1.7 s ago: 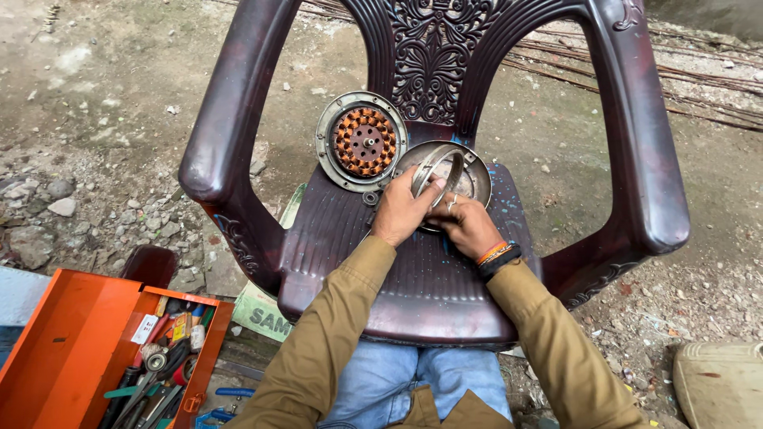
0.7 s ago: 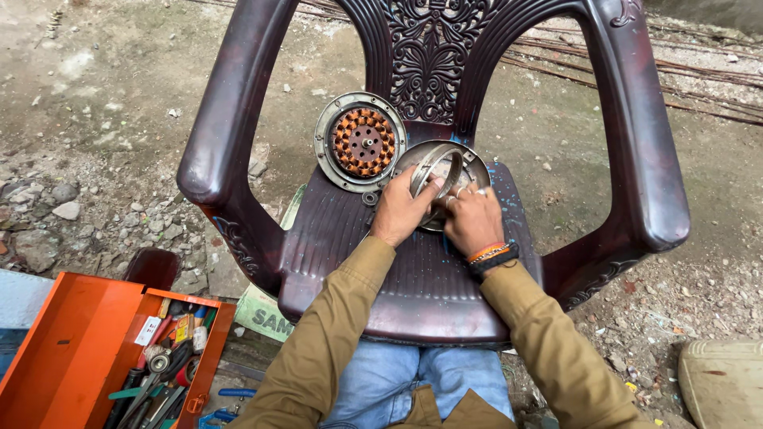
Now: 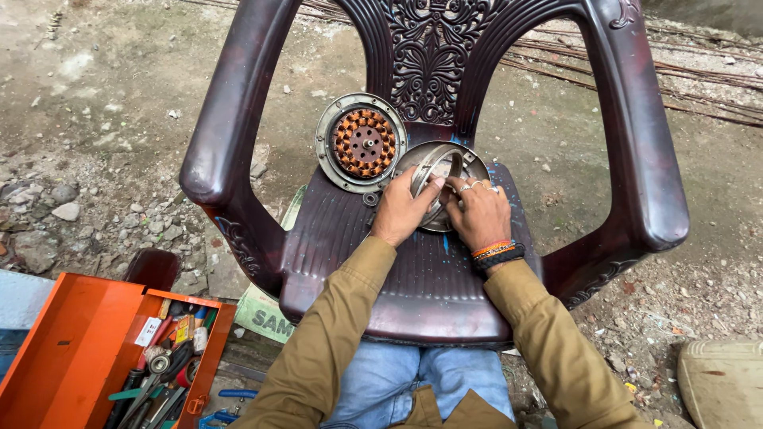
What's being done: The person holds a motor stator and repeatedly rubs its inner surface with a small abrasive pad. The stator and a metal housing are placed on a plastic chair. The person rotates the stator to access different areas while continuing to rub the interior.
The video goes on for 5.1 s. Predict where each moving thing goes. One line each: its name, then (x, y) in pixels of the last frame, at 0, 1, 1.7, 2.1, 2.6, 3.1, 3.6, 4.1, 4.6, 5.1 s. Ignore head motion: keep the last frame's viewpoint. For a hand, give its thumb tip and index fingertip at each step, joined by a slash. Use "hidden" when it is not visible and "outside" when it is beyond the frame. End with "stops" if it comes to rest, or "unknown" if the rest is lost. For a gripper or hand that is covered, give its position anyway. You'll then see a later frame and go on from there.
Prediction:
right hand: (448, 199)/(450, 184) (436, 208)/(437, 198) (430, 211)/(433, 202) (435, 212)/(440, 200) (436, 210)/(440, 197) (450, 192)/(455, 188) (433, 207)/(437, 190) (451, 192)/(448, 178) (442, 193)/(449, 187) (442, 189)/(449, 185)

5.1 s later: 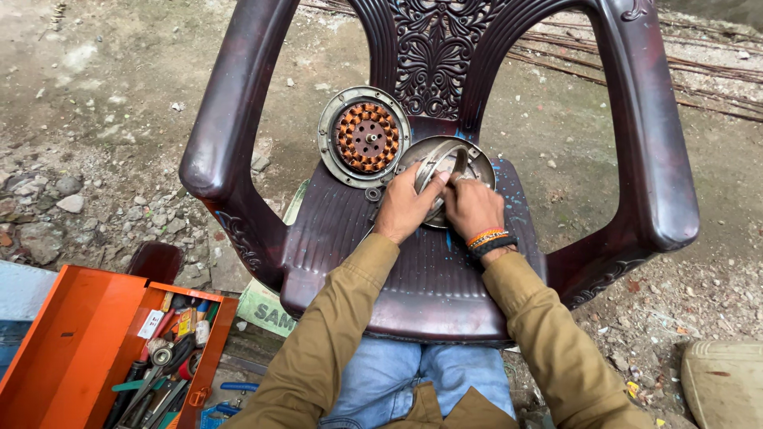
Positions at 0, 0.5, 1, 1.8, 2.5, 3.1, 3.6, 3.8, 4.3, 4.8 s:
right hand: (445, 189)/(452, 184) (440, 193)/(445, 189) (435, 203)/(437, 194) (435, 203)/(437, 189) (431, 203)/(437, 193) (446, 187)/(454, 182) (438, 199)/(443, 195) (443, 195)/(447, 188) (443, 191)/(452, 188) (439, 202)/(450, 201)

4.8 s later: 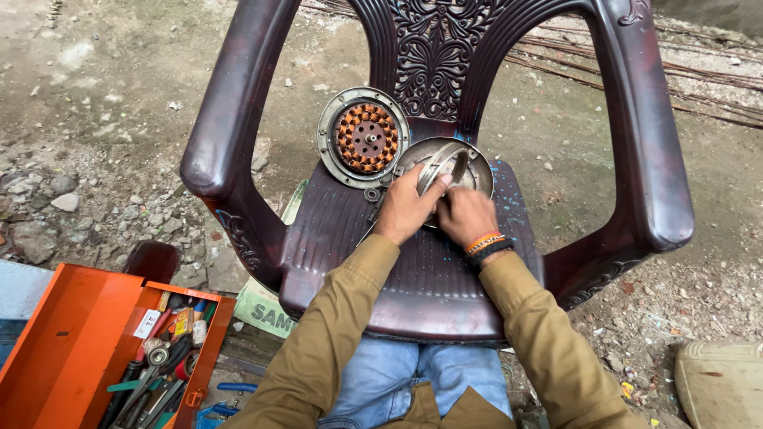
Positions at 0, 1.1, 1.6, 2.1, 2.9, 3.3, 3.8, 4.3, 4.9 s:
right hand: (440, 201)/(450, 201) (445, 194)/(449, 187) (440, 196)/(448, 193) (438, 197)/(450, 196) (436, 194)/(446, 195) (436, 195)/(446, 171) (434, 194)/(443, 193) stops

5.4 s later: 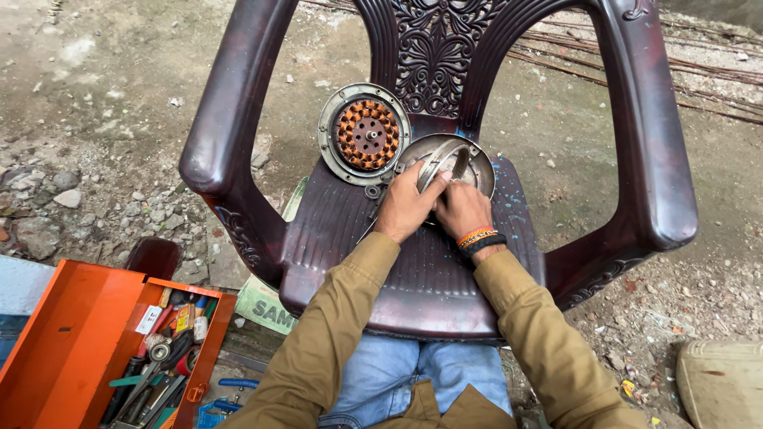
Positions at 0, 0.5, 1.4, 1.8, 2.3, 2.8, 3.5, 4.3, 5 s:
left hand: (447, 174)/(436, 170) (449, 175)/(438, 170) (449, 176)/(438, 170) (448, 174)/(439, 167) (448, 175)/(436, 168) (443, 178)/(435, 177) (447, 177)/(437, 172) (446, 176)/(435, 171) (422, 161)/(430, 195)
right hand: (435, 195)/(446, 191) (434, 201)/(441, 192) (433, 207)/(440, 200) (433, 205)/(440, 197) (433, 202)/(445, 199) (437, 187)/(445, 190) (436, 202)/(443, 202) (437, 205)/(441, 201) (500, 175)/(486, 173)

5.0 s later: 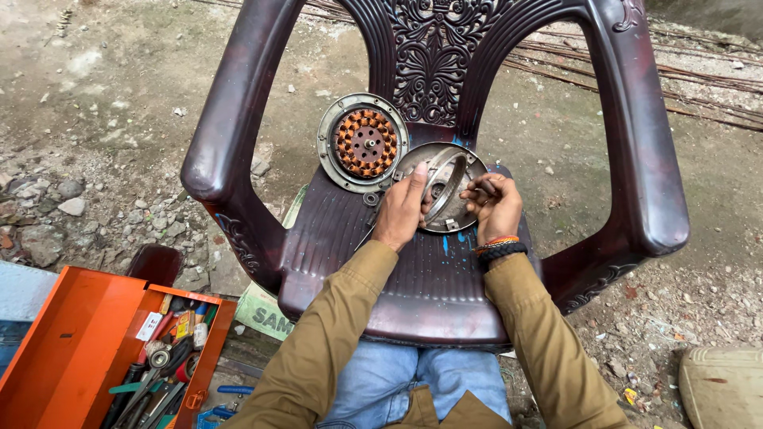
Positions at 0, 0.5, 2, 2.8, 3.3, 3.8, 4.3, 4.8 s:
metal stator ring: (442, 185) (433, 183) (437, 183) (437, 182) (442, 182) (430, 176) (431, 177) (440, 185)
small abrasive pad: (483, 187) (467, 182) (456, 192) (456, 193) (467, 186) hidden hidden hidden
left hand: (421, 166)/(428, 199) (410, 161)/(421, 193) (411, 165)/(416, 197) (413, 166)/(418, 198) (419, 169)/(421, 202) (399, 160)/(407, 193) (402, 160)/(407, 193) (414, 166)/(417, 199)
right hand: (498, 178)/(484, 177) (447, 183)/(471, 176) (431, 198)/(462, 190) (433, 194)/(461, 194) (449, 178)/(466, 193) (470, 167)/(465, 188) (537, 201)/(486, 215) (450, 178)/(465, 188)

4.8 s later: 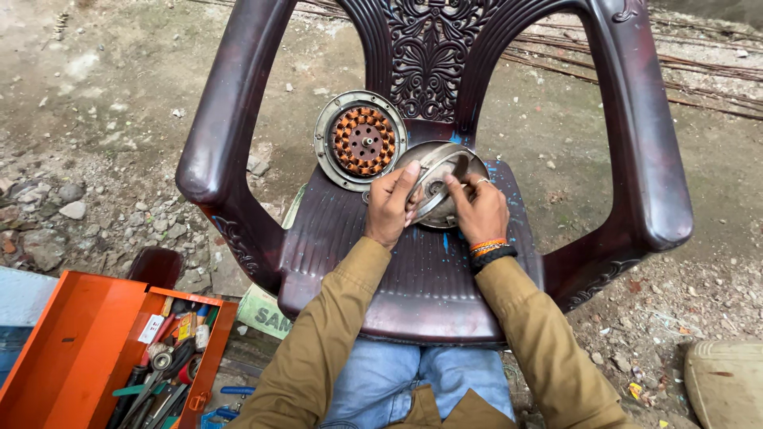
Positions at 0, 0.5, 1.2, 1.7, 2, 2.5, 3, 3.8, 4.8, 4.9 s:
small abrasive pad: hidden hidden (473, 176) (462, 182) (454, 185) (452, 182) (461, 179) (438, 180) stops
left hand: (411, 165)/(414, 198) (407, 163)/(421, 172) (414, 166)/(412, 204) (412, 164)/(417, 199) (414, 163)/(419, 198) (407, 156)/(417, 193) (423, 146)/(432, 179) (428, 154)/(441, 163) (429, 152)/(435, 181) (428, 152)/(436, 178)
right hand: (448, 177)/(463, 186) (452, 178)/(455, 199) (476, 182)/(469, 174) (451, 183)/(454, 178) (437, 194)/(448, 180) (435, 186)/(450, 177) (456, 181)/(464, 170) (434, 192)/(439, 182) (425, 201)/(433, 193) (436, 188)/(443, 182)

